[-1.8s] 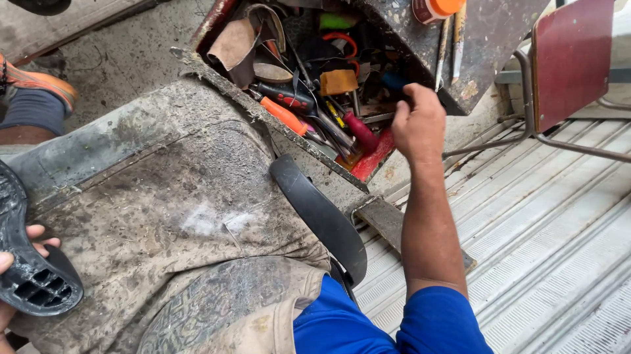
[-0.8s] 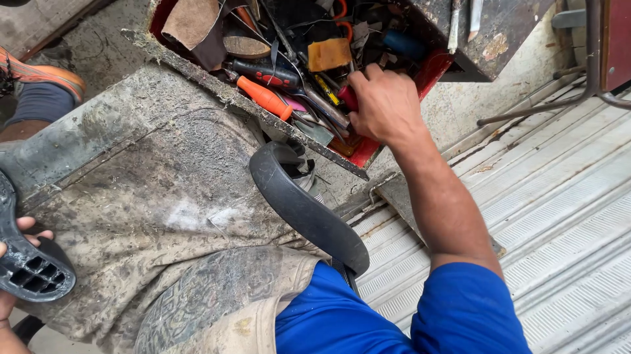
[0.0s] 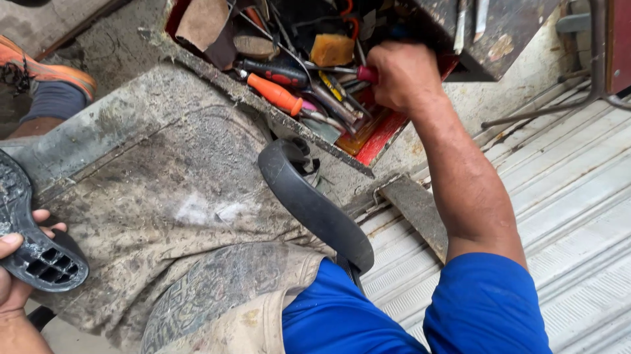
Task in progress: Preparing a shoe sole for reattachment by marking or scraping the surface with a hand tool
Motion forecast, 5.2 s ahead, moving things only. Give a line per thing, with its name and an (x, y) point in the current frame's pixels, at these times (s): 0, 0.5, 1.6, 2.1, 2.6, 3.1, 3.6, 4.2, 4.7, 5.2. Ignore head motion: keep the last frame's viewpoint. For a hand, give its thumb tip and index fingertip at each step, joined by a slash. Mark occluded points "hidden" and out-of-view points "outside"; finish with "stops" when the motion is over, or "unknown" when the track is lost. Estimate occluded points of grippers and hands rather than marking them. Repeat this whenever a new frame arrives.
black rubber shoe sole: (22, 226) (21, 227) (29, 221) (26, 220) (29, 222) (35, 222) (29, 221) (20, 219) (24, 216) (1, 218)
orange-handled tool: (273, 93) (273, 93) (273, 93) (273, 93) (273, 93) (273, 93) (273, 93) (273, 93) (273, 93) (265, 82)
crimson-handled tool: (366, 74) (372, 60) (364, 86) hidden hidden hidden hidden (396, 85) hidden hidden
yellow-orange sponge block: (332, 50) (332, 50) (332, 50) hidden hidden hidden (384, 56) (385, 64) (370, 79) (353, 97)
black and red screwdriver: (274, 73) (274, 73) (274, 73) (274, 73) (274, 73) (274, 73) (274, 73) (274, 73) (274, 73) (258, 64)
left hand: (20, 239)/(43, 220) (21, 240)/(45, 221) (30, 239)/(55, 224) (30, 241)/(53, 218) (32, 243)/(60, 218) (35, 240)/(62, 217) (31, 241)/(58, 218) (27, 242)/(48, 221) (30, 242)/(54, 219) (20, 247)/(13, 210)
right hand: (365, 71)/(380, 71) (372, 55)/(379, 52) (353, 101)/(369, 91) (299, 64)/(305, 17) (357, 18)/(373, 14) (360, 37)/(383, 12) (318, 84)/(333, 52) (320, 60)/(334, 39) (347, 75)/(363, 65) (263, 98)/(269, 61)

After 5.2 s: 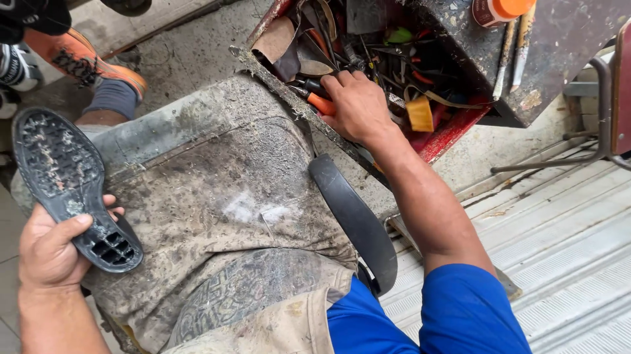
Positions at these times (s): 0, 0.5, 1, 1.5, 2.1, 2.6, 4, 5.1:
black rubber shoe sole: (75, 191) (79, 186) (80, 185) (78, 186) (80, 182) (73, 191) (54, 202) (135, 225)
knife with dark red handle: hidden hidden hidden (300, 90) (300, 90) (300, 90) (325, 128) (505, 236)
worn wooden board: (414, 241) (414, 241) (414, 241) (414, 241) (414, 241) (414, 241) (414, 241) (456, 260)
orange-handled tool: (320, 103) (415, 80) (417, 104) stops
black and red screwdriver: (315, 88) (370, 95) (424, 102) (424, 102) (424, 102) (424, 102) (424, 102) hidden
left hand: (87, 220)/(83, 186) (89, 215)/(84, 180) (92, 215)/(86, 181) (88, 210)/(86, 179) (89, 206)/(85, 176) (82, 220)/(81, 185) (69, 233)/(64, 190) (136, 179)/(154, 164)
right hand: (318, 116)/(327, 86) (398, 91)/(429, 78) (313, 112)/(333, 72) (348, 97)/(362, 71) (324, 105)/(328, 109) (319, 107)/(317, 84) (336, 147)/(352, 150) (501, 257)/(511, 263)

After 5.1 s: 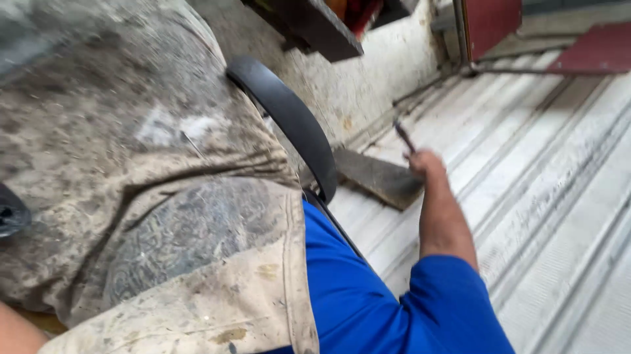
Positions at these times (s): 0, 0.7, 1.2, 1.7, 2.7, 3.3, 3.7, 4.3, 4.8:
black rubber shoe sole: (10, 211) outside outside outside outside outside (41, 148) outside outside
knife with dark red handle: (406, 141) (360, 159) (417, 103) (323, 74) (117, 11) outside (34, 94) (27, 83) (77, 138)
worn wooden board: (377, 177) (352, 187) (362, 147) (240, 143) outside (7, 146) outside stops
left hand: outside/(17, 132) outside outside outside outside outside outside (37, 226)/outside (33, 219)/outside
right hand: (407, 158)/(415, 163) (375, 175)/(383, 175) (429, 118)/(451, 121) unknown

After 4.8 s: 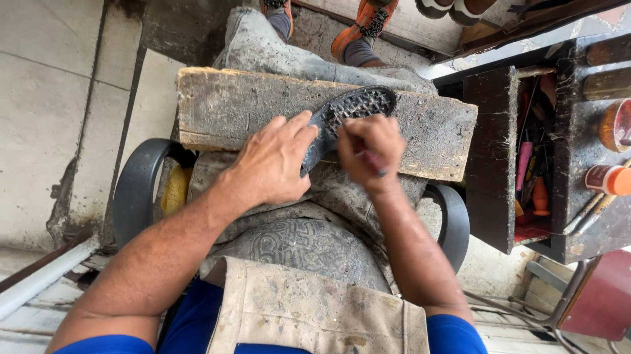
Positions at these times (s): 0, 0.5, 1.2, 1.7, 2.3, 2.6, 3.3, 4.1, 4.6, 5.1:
black rubber shoe sole: (335, 126) (339, 118) (335, 123) (336, 122) (335, 122) (334, 122) (331, 124) (327, 142) (332, 127) (328, 126)
knife with dark red handle: (367, 158) (365, 151) (403, 129) (409, 111) (350, 155) (367, 140) (370, 127) (361, 149) (351, 153) (358, 145)
left hand: (303, 173)/(314, 126) (303, 173)/(313, 127) (299, 172)/(313, 128) (299, 172)/(313, 129) (299, 174)/(309, 105) (297, 177)/(298, 93) (299, 179)/(300, 90) (292, 190)/(284, 152) (300, 164)/(321, 110) (302, 171)/(311, 92)
right hand: (353, 121)/(355, 126) (365, 110)/(363, 127) (369, 104)/(373, 108) (372, 105)/(371, 109) (332, 132)/(335, 129) (333, 132)/(337, 130) (332, 126)/(339, 120) (324, 143)/(328, 136) (321, 140)/(324, 137) (324, 143)/(325, 147)

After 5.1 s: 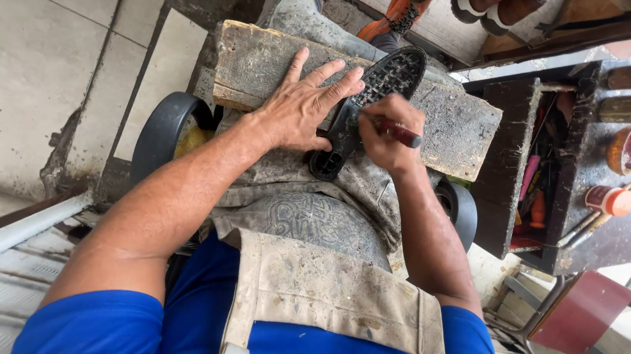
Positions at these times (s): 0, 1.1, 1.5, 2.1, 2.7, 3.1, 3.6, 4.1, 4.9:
knife with dark red handle: (394, 130) (381, 149) (380, 151) (420, 115) (418, 104) (428, 105) (398, 140) (424, 115) (430, 108)
left hand: (328, 150)/(359, 70) (331, 152)/(354, 67) (329, 151)/(356, 67) (329, 147)/(353, 65) (328, 148)/(356, 96) (331, 148)/(353, 97) (333, 146)/(355, 94) (334, 147)/(356, 92) (376, 85)/(401, 62)
right hand: (360, 123)/(362, 127) (353, 125)/(357, 130) (351, 133)/(354, 138) (377, 94)/(383, 103) (407, 71)/(415, 81) (401, 73)/(410, 76) (379, 104)/(383, 113) (413, 73)/(420, 91) (416, 79)/(425, 81)

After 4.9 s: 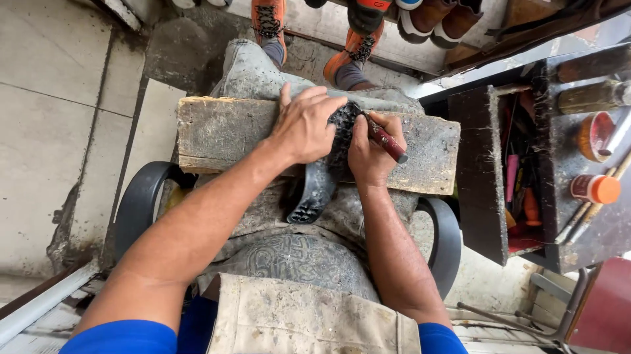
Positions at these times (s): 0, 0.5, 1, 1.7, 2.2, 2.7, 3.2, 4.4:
black rubber shoe sole: (327, 157) (325, 160) (318, 160) (332, 162) (365, 146) (357, 148) (361, 147) (365, 141)
knife with dark red handle: (383, 138) (373, 140) (346, 167) (433, 222) (408, 174) (338, 166) (336, 154) (340, 169)
left hand: (329, 125)/(348, 100) (325, 141)/(338, 98) (316, 171)/(337, 98) (349, 128)/(375, 109) (313, 143)/(301, 124) (303, 160)/(281, 101) (306, 162)/(285, 104) (305, 157)/(292, 115)
right hand: (364, 113)/(371, 114) (346, 119)/(353, 118) (327, 141)/(329, 145) (390, 222)/(396, 218) (361, 162)/(371, 155) (305, 150)/(305, 149) (303, 151)/(301, 147) (315, 141)/(314, 142)

